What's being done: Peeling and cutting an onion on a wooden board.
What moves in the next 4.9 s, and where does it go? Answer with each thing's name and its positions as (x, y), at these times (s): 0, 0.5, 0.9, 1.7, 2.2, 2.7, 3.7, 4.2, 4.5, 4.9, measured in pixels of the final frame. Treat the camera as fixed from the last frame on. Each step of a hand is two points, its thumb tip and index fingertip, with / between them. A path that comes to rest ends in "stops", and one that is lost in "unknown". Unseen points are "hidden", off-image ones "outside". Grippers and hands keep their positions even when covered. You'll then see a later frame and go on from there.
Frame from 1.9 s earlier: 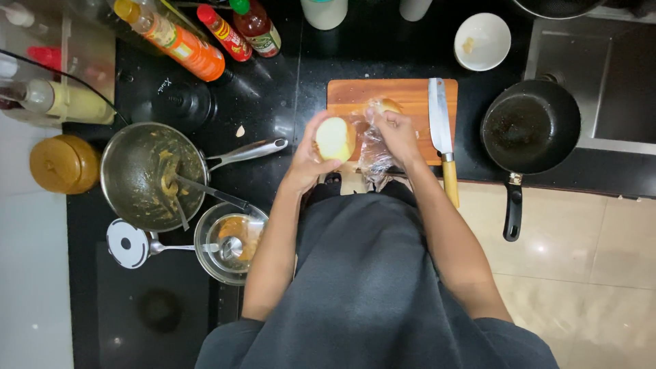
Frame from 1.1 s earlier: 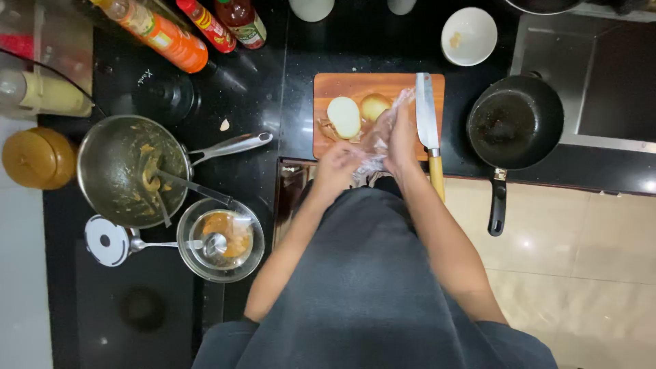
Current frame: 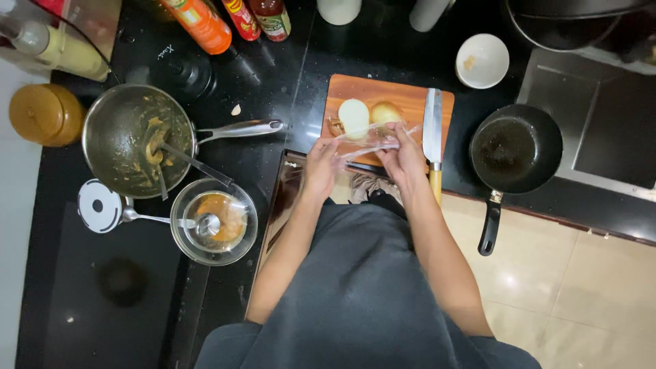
large cut onion piece: (354, 119) (354, 119) (354, 119) (354, 119) (354, 119) (354, 119) (362, 134) (395, 136) (409, 166) (416, 200)
clear plastic wrap: (373, 141) (375, 147) (367, 133) (364, 133) (363, 133) (367, 131) (364, 136) (391, 134) (402, 156) (404, 182)
left hand: (333, 141)/(338, 141) (364, 165)/(351, 167) (355, 160)/(359, 166) (370, 161)/(363, 145) (374, 156)/(346, 137) (374, 161)/(344, 143) (369, 156)/(349, 136) (374, 159)/(367, 149) (389, 173)/(379, 157) (397, 190)/(392, 167)
right hand: (401, 123)/(389, 126) (390, 110)/(390, 115) (363, 97)/(358, 99) (344, 103)/(363, 101) (355, 98)/(366, 90) (367, 104)/(371, 79) (358, 121)/(361, 119) (406, 108)/(397, 119) (424, 136)/(414, 143) (421, 168)/(416, 165)

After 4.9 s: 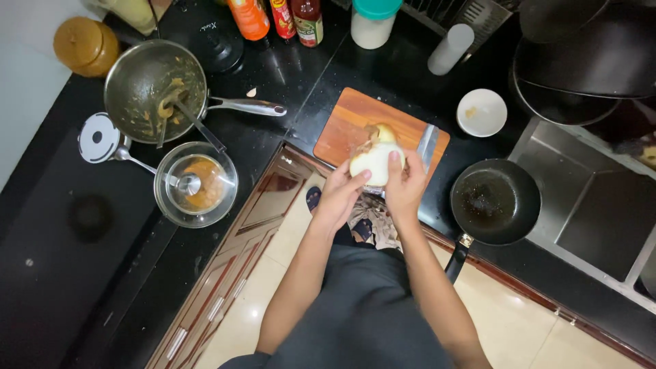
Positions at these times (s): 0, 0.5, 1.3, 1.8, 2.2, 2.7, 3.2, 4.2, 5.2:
large cut onion piece: (376, 165) (372, 195) (389, 200) (343, 155) (325, 118) (324, 117) (319, 114) (321, 113) (305, 108)
clear plastic wrap: (376, 169) (367, 188) (385, 201) (344, 159) (329, 123) (327, 123) (322, 120) (325, 118) (311, 113)
left hand: (368, 175)/(369, 155) (358, 206)/(363, 171) (389, 213)/(389, 160) (325, 140)/(338, 125) (313, 101)/(313, 97) (310, 88)/(312, 88) (306, 84)/(307, 82) (299, 78)/(301, 81) (283, 76)/(295, 75)
right hand: (394, 155)/(391, 155) (373, 216)/(389, 184) (408, 203)/(398, 195) (358, 162)/(352, 147) (336, 123)/(341, 109) (336, 113)/(344, 99) (333, 107)/(337, 105) (342, 102)/(349, 95) (322, 101)/(321, 104)

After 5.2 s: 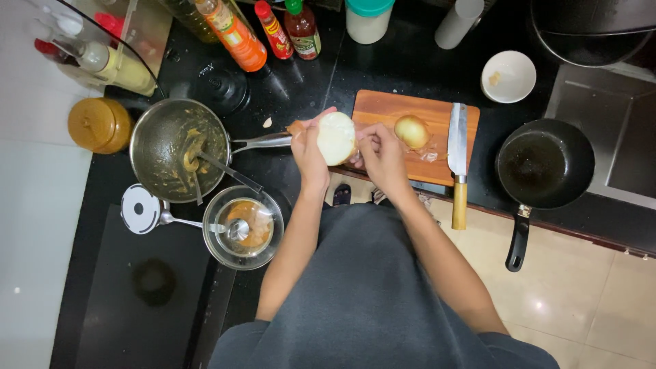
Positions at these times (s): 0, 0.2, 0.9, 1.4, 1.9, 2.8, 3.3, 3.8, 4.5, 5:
large cut onion piece: (335, 138) (330, 135) (330, 131) (331, 102) (322, 97) (319, 100) (319, 100) (319, 100) hidden hidden
small cut onion piece: (411, 131) (411, 131) (411, 131) (411, 131) (411, 131) (423, 133) (411, 137) (540, 244) outside outside
clear plastic wrap: (340, 140) (337, 137) (335, 132) (334, 103) (325, 99) (321, 102) (321, 102) (321, 102) hidden hidden
left hand: (314, 123)/(324, 117) (308, 119)/(315, 117) (309, 118)/(313, 117) (312, 89)/(316, 87) (316, 83)/(313, 82) (429, 136)/(451, 111) (428, 124)/(430, 111) (634, 252)/(623, 247) outside outside
right hand: (359, 137)/(358, 139) (358, 147)/(353, 137) (356, 135)/(352, 134) (354, 101)/(351, 102) (340, 99)/(339, 103) (442, 156)/(457, 139) (478, 149)/(476, 142) (638, 267)/(625, 255) outside outside

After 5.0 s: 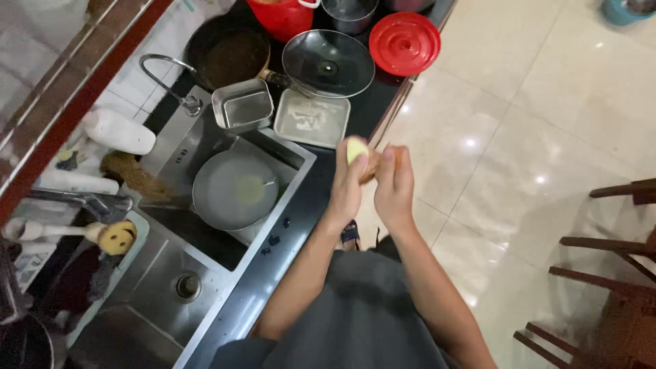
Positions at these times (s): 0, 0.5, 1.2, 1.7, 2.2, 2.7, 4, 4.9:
small cut onion piece: (358, 156) (289, 87) (239, 39) (253, 39) (254, 47) (259, 46) (273, 23) (294, 29)
brown onion skin: (377, 164) outside outside outside stops
left hand: (363, 158)/(364, 147) (256, 47)/(277, 31) outside outside outside outside outside outside
right hand: (387, 153)/(382, 162) (318, 39)/(309, 57) outside outside outside outside outside outside

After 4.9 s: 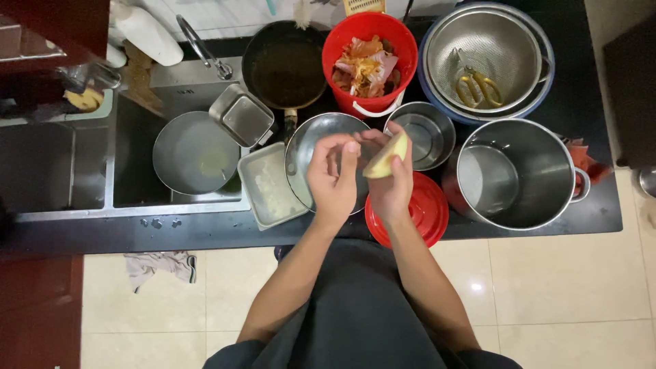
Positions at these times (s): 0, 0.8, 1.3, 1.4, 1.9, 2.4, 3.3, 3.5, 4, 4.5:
small cut onion piece: (386, 155) (428, 179) (303, 261) (281, 292) outside outside outside outside outside (258, 356)
left hand: (351, 147)/(351, 143) (369, 121)/(359, 94) (296, 290)/(306, 250) (272, 323)/(288, 279) outside outside outside outside/(227, 355) outside/(231, 352) (278, 367)/(256, 329)
right hand: (397, 157)/(392, 124) (455, 178)/(418, 158) (311, 261)/(299, 231) (282, 305)/(274, 267) outside outside outside outside outside outside

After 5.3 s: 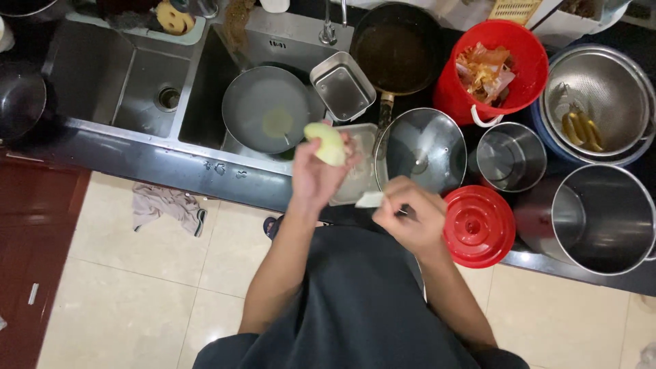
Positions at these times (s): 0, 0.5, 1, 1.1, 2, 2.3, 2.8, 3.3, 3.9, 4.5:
small cut onion piece: (326, 144) (350, 157) (346, 164) (333, 172) (156, 346) (25, 364) outside outside outside outside
left hand: (319, 144)/(333, 123) (361, 183)/(347, 120) (371, 177)/(331, 141) (359, 184)/(315, 152) (137, 364)/(135, 334) (29, 368)/(21, 349) outside outside (2, 206)/outside outside
right hand: (379, 197)/(393, 203) (531, 72)/(525, 66) (365, 173)/(357, 139) (347, 175)/(334, 150) (188, 280)/(186, 276) (89, 271)/(105, 248) (71, 270)/(90, 260) outside outside/(13, 266) (3, 263)/(30, 260)

